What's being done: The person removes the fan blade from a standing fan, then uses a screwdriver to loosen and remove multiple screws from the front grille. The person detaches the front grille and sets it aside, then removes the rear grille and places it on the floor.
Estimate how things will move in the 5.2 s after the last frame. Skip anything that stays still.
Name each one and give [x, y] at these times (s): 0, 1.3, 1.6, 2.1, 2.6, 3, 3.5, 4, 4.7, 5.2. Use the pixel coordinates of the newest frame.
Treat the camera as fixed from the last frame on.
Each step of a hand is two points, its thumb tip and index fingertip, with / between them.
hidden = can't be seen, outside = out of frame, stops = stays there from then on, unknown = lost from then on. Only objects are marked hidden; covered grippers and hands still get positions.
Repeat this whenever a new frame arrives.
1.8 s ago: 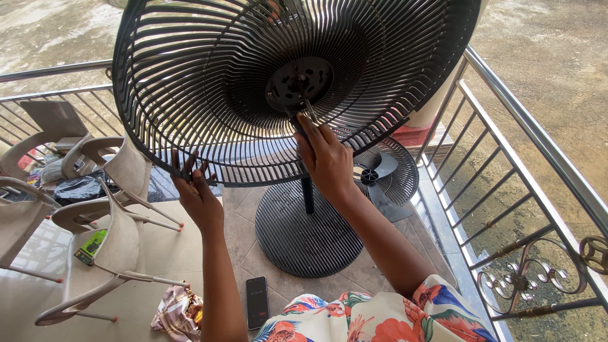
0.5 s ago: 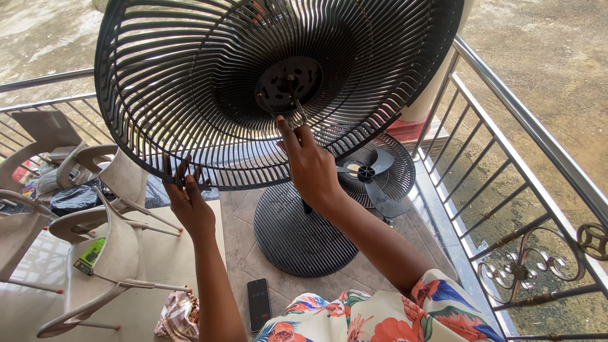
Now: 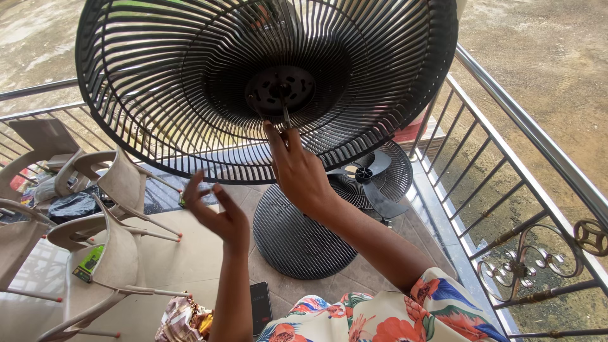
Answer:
black-handled screwdriver: [265, 121] [274, 125] [275, 133] [278, 125] [280, 124] [274, 122] [267, 123] [260, 135] [258, 127] [263, 126]
left hand: [214, 185]/[200, 174] [136, 154]/[125, 137] [143, 159]/[137, 143] [138, 158]/[133, 140] [139, 156]/[126, 138] [151, 167]/[117, 155] [247, 121]/[264, 119] [251, 111]/[259, 119] [154, 124]/[115, 124] [132, 124]/[116, 109]
right hand: [277, 152]/[272, 122] [278, 145]/[280, 118] [286, 143]/[272, 132] [278, 140]/[281, 108] [285, 135]/[288, 107] [279, 136]/[271, 123] [279, 143]/[269, 121] [266, 177]/[277, 154] [276, 141]/[251, 155] [270, 148]/[257, 141]

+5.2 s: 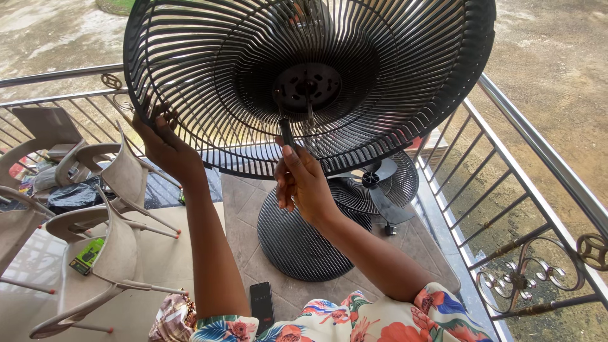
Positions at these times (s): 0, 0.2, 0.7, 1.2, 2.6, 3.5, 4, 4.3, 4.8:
black-handled screwdriver: [285, 127] [291, 132] [290, 128] [304, 129] [300, 132] [291, 125] [292, 140] stops
left hand: [155, 120]/[141, 104] [155, 124]/[141, 108] [164, 138]/[153, 124] [178, 149]/[149, 135] [192, 156]/[147, 144] [270, 132]/[287, 136] [282, 117]/[294, 126] [279, 119]/[295, 123] [285, 121]/[297, 133]
right hand: [292, 149]/[276, 142] [291, 158]/[299, 126] [290, 163]/[292, 132] [312, 152]/[303, 134] [309, 155]/[295, 141] [315, 162]/[295, 121] [288, 175]/[307, 136] [324, 148]/[287, 166] [295, 154]/[286, 165]

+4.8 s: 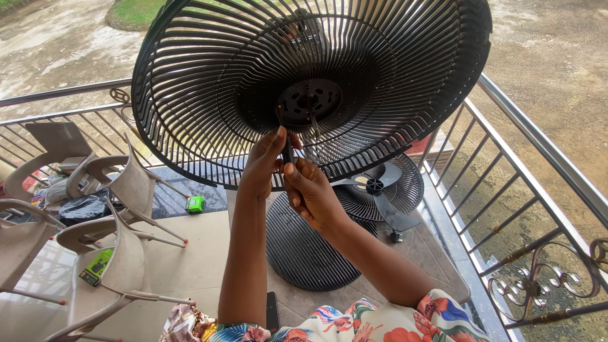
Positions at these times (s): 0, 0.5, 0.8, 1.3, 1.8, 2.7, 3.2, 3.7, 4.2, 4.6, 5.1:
black-handled screwdriver: [286, 145] [284, 146] [287, 145] [278, 145] [279, 140] [285, 145] [292, 140] [288, 145] [294, 143] [288, 144] [294, 130]
left hand: [281, 130]/[293, 141] [274, 125]/[290, 133] [280, 126]/[285, 148] [271, 124]/[285, 140] [170, 124]/[115, 128] [165, 150]/[154, 138] [162, 154]/[144, 140] [169, 153]/[155, 141] [166, 158]/[153, 145] [170, 156]/[157, 143] [165, 154]/[154, 142]
right hand: [292, 163]/[283, 173] [300, 161]/[277, 172] [305, 158]/[288, 176] [294, 160]/[266, 166] [291, 158]/[280, 165] [283, 163]/[284, 160] [297, 148]/[299, 145] [291, 148]/[289, 153] [299, 149]/[293, 140] [296, 136]/[275, 131] [288, 148]/[294, 122]

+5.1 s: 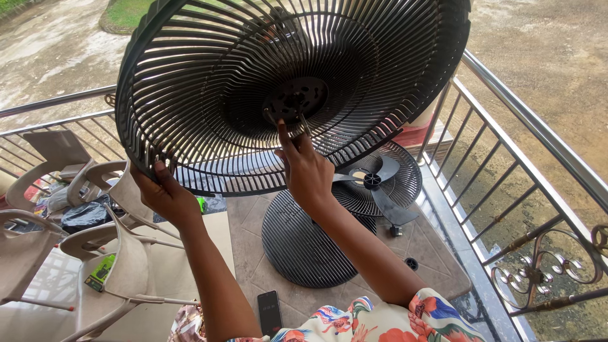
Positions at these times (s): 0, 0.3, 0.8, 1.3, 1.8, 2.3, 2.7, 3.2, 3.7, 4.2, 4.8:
black-handled screwdriver: [283, 133] [277, 148] [279, 134] [280, 150] [278, 133] [279, 155] [281, 141] [284, 154] [281, 154] [283, 139] [279, 137]
right hand: [279, 151]/[283, 124] [281, 146]/[267, 142] [290, 146]/[281, 122] [274, 143]/[269, 131] [292, 144]/[281, 117] [278, 148]/[273, 127] [272, 147]/[277, 131] [274, 152]/[274, 133] [286, 143]/[275, 127] [270, 146]/[282, 131] [271, 142]/[279, 132]

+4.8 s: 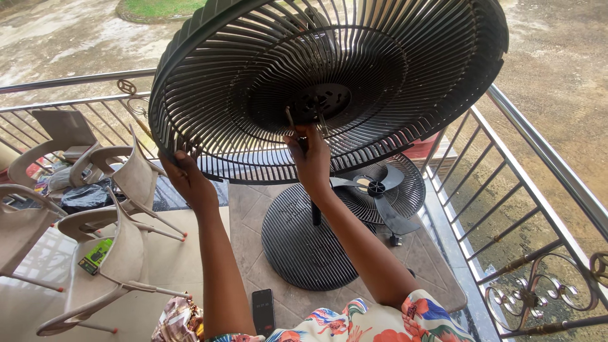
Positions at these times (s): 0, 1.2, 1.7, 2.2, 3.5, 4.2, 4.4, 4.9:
black-handled screwdriver: [295, 133] [297, 113] [300, 156] [392, 257] [397, 256] [400, 250] [393, 236] [378, 210]
black rear fan grille: [321, 95] [321, 94] [315, 96] [291, 93] [314, 109] [286, 124] [279, 120] [288, 103]
small metal screw: [287, 107] [290, 99] [295, 145] [389, 247] [390, 253] hidden hidden hidden
left hand: [178, 154]/[171, 138] [190, 166]/[186, 152] [189, 166]/[186, 151] [189, 169]/[172, 158] [253, 182]/[244, 174] [223, 196]/[197, 187] [215, 199]/[191, 190] [259, 211]/[251, 198]
right hand: [287, 137]/[295, 128] [290, 115]/[295, 112] [294, 156]/[295, 154] [386, 255]/[389, 255] [391, 252]/[394, 253] [395, 247]/[396, 239] [395, 230]/[392, 229] [386, 223]/[379, 203]

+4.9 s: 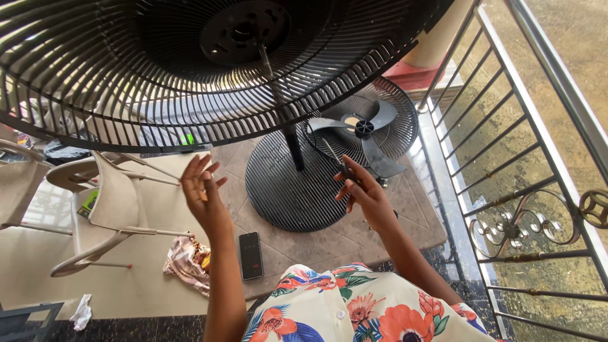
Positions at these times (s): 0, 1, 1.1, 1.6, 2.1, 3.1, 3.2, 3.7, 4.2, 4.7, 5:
black-handled screwdriver: [344, 168] [301, 107] [299, 100] [295, 92] [296, 90] [295, 86] [298, 82] [298, 81] [293, 85] [298, 86] [294, 92]
black rear fan grille: [233, 43] [258, 34] [262, 33] [260, 25] [261, 24] [266, 23] stops
left hand: [207, 172]/[199, 158] [166, 157]/[120, 142] [137, 146]/[106, 125] [103, 113]/[117, 101] [96, 108]/[112, 99] [110, 112]/[137, 122] [113, 113]/[140, 127] [111, 114]/[137, 122] [114, 116]/[140, 128] stops
right hand: [350, 181]/[346, 160] [307, 124]/[305, 107] [305, 119]/[305, 101] [304, 114]/[303, 97] [305, 113]/[304, 95] [300, 96]/[302, 79] [302, 93]/[305, 77] [306, 90]/[308, 80] [289, 94]/[295, 83] [307, 81]/[293, 79] [296, 80]/[285, 89]

